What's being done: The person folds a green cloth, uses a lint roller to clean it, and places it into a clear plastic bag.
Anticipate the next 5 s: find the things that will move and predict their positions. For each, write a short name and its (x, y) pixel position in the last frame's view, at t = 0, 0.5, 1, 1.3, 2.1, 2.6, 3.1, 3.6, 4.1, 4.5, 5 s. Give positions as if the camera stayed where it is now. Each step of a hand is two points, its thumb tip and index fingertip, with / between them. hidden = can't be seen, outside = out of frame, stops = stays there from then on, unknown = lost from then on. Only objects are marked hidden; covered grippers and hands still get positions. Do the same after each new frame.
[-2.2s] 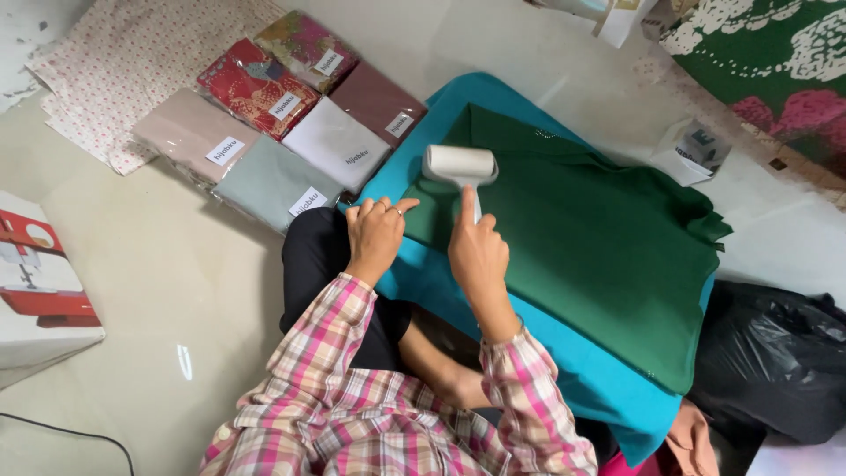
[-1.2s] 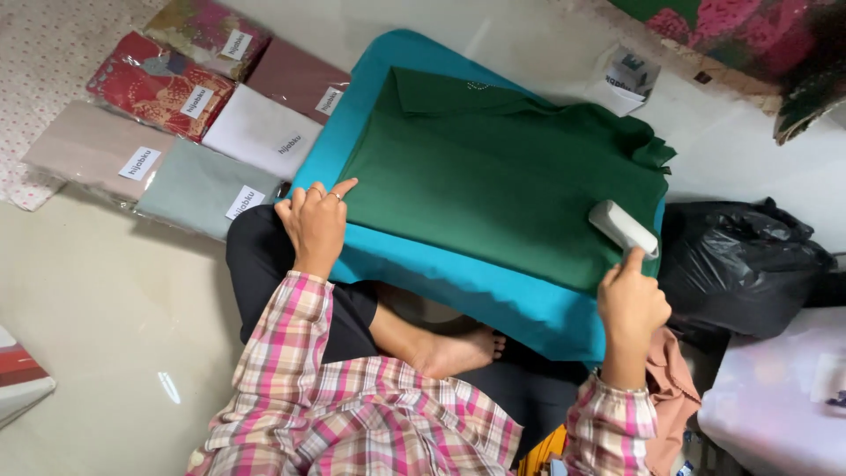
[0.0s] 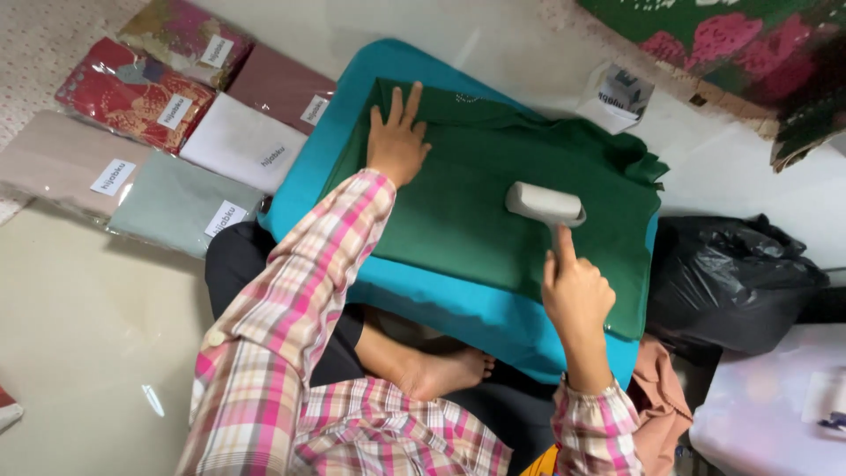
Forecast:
green cloth with rhinestones: (492, 205) (513, 203) (504, 197) (503, 205) (504, 197) (502, 197) (500, 202) (505, 199) (518, 185) (482, 214) (492, 220)
white lint roller: (551, 217) (467, 123) (532, 173) (533, 202) (651, 275) (632, 305) outside (828, 235) (828, 235) (828, 235) (844, 256)
left hand: (426, 143)/(414, 122) (417, 98)/(413, 76) (443, 146)/(432, 116) (440, 146)/(432, 116) (437, 148)/(430, 114) (436, 147)/(429, 113) (429, 279)/(451, 265) (362, 223)/(367, 219) (363, 167)/(369, 161) (350, 256)/(347, 232) (407, 179)/(405, 147)
right hand: (552, 256)/(566, 223) (470, 164)/(478, 129) (535, 219)/(544, 192) (539, 247)/(546, 215) (637, 315)/(660, 291) (615, 354)/(635, 323) outside (617, 326)/(637, 294) (705, 328)/(707, 311) (675, 338)/(687, 318) (833, 257)/(816, 279)

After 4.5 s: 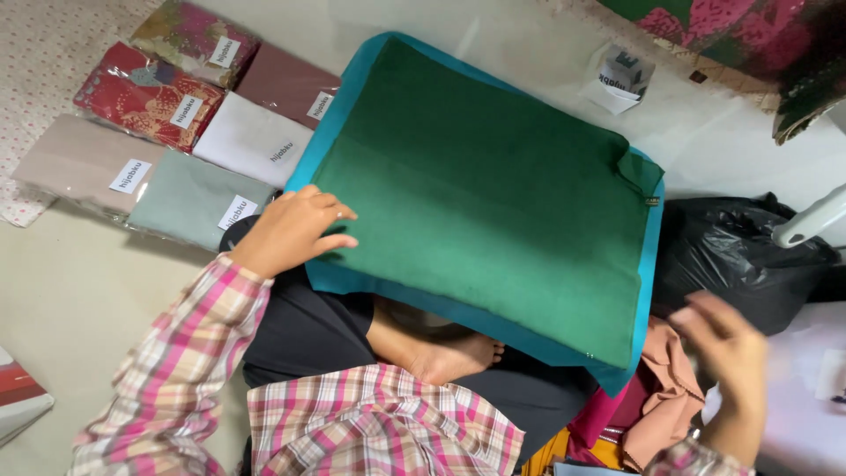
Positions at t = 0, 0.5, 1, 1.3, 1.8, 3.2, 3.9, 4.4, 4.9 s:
green cloth with rhinestones: (482, 198) (494, 207) (495, 213) (497, 221) (478, 213) (488, 202) stops
white lint roller: (825, 210) outside (427, 170) (401, 91) (500, 181) (599, 225) (610, 196) (589, 211) (544, 141)
left hand: (352, 242)/(348, 219) (408, 167)/(406, 136) (376, 140)/(366, 101) (372, 144)/(356, 101) (408, 165)/(397, 128) (407, 162)/(397, 126) (405, 161)/(396, 125) (405, 160)/(396, 126) (403, 152)/(392, 127)
right hand: (682, 321)/(694, 301) (844, 232)/(827, 256) (449, 228)/(449, 188) (406, 136)/(414, 102) (507, 228)/(515, 194) (598, 271)/(613, 240) (600, 237)/(617, 213) (587, 249)/(600, 221) (541, 173)/(553, 151)

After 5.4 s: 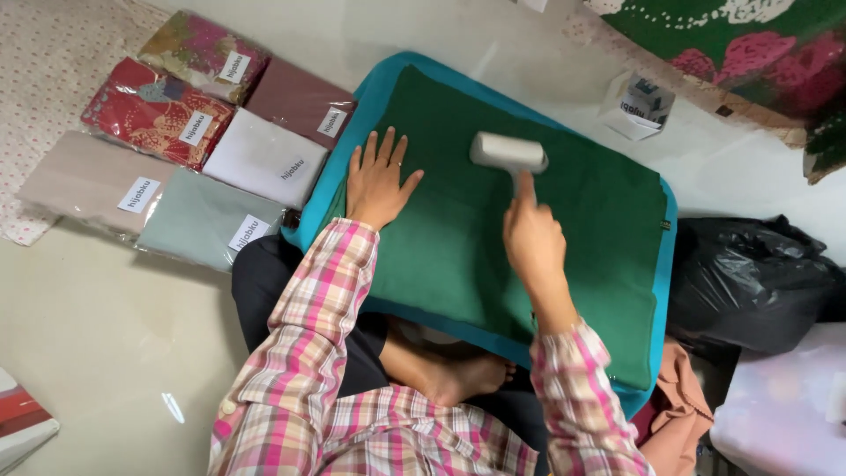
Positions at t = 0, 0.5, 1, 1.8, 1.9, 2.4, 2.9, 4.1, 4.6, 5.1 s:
green cloth with rhinestones: (502, 222) (500, 231) (497, 220) (508, 213) (509, 214) (516, 215) (503, 213) (504, 275) (496, 262) (495, 260)
white lint roller: (513, 164) (491, 172) (544, 212) outside outside (821, 271) stops
left hand: (421, 170)/(403, 140) (412, 163)/(399, 133) (417, 172)/(404, 139) (417, 167)/(405, 133) (416, 167)/(403, 132) (418, 165)/(410, 156) (405, 107)/(383, 90) (325, 239)/(354, 226) (336, 255)/(349, 244) (330, 264)/(344, 249)
right hand: (512, 208)/(524, 177) (504, 222)/(513, 182) (543, 265)/(560, 228) outside outside (660, 277)/(665, 263) (640, 212)/(658, 213) (648, 351)/(653, 335) (636, 367)/(634, 348) (620, 376)/(620, 356)

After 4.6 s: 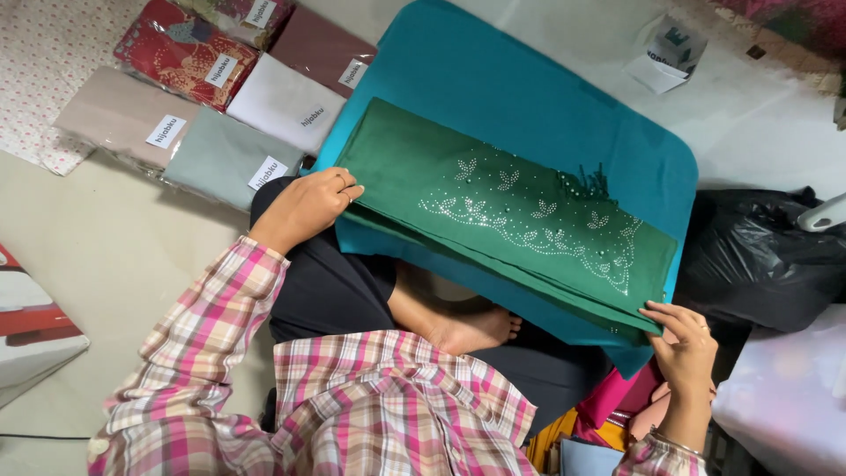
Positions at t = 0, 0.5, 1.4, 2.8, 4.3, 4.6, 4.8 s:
green cloth with rhinestones: (505, 216) (504, 213) (520, 204) (509, 206) (515, 210) stops
white lint roller: (827, 213) (827, 213) (827, 213) (710, 151) (477, 208) (506, 180) (513, 202)
left hand: (345, 198)/(358, 189) (339, 207)/(353, 193) (408, 60)/(411, 14) (402, 134)/(401, 105) (428, 160)/(414, 115) stops
right hand: (645, 332)/(644, 312) (627, 341)/(629, 320) (724, 210)/(755, 194) (671, 254)/(729, 216) (474, 266)/(498, 229) (492, 228)/(518, 198) (502, 253)/(526, 221)

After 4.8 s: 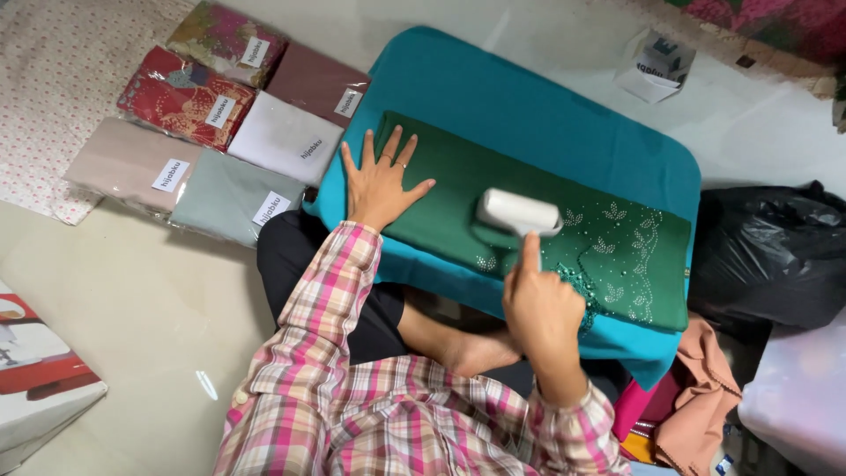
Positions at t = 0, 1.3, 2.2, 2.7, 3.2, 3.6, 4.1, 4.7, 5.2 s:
green cloth with rhinestones: (526, 225) (527, 218) (525, 215) (515, 219) (521, 216) (564, 222) (698, 188) (717, 197) (666, 255)
white lint roller: (524, 225) outside outside stops
left hand: (431, 183)/(414, 139) (431, 180)/(411, 138) (517, 203)/(524, 170) (539, 204)/(536, 174) (559, 195)/(544, 178) (635, 170)/(618, 167) (701, 97)/(725, 14) (697, 120)/(809, 70) (693, 140)/(733, 122)
right hand: (514, 270)/(535, 237) outside (525, 337)/(522, 315) (528, 311)/(528, 288) (528, 283)/(522, 277) (623, 293)/(619, 297) (843, 233)/outside outside outside

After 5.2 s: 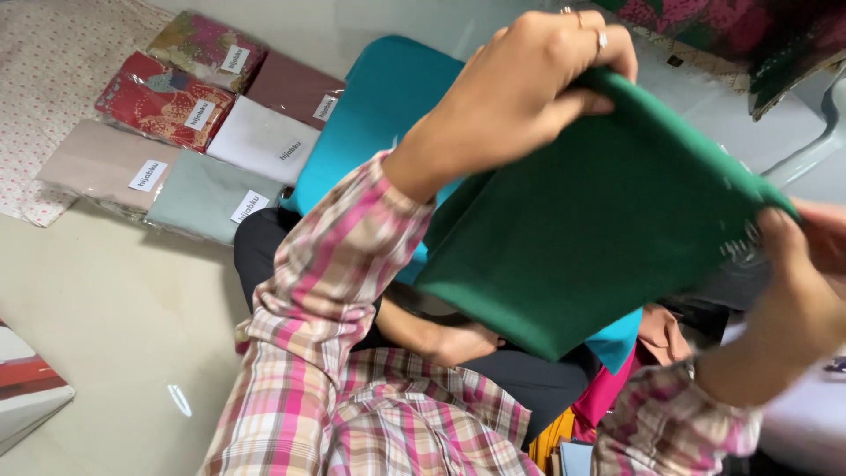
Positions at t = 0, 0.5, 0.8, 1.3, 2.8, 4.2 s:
green cloth with rhinestones: (595, 218) (487, 202) (492, 201) (495, 200) (481, 225) (573, 127)
left hand: (596, 102)/(620, 80) (445, 255)/(456, 222) (428, 254)/(437, 233) (439, 263)/(442, 225) (468, 189)/(449, 167) (523, 109)/(548, 64)
right hand: (774, 217)/(794, 203) (513, 301)/(511, 260) (519, 283)/(509, 267) (520, 265)/(516, 255) (535, 205)/(549, 204) (614, 168)/(632, 148)

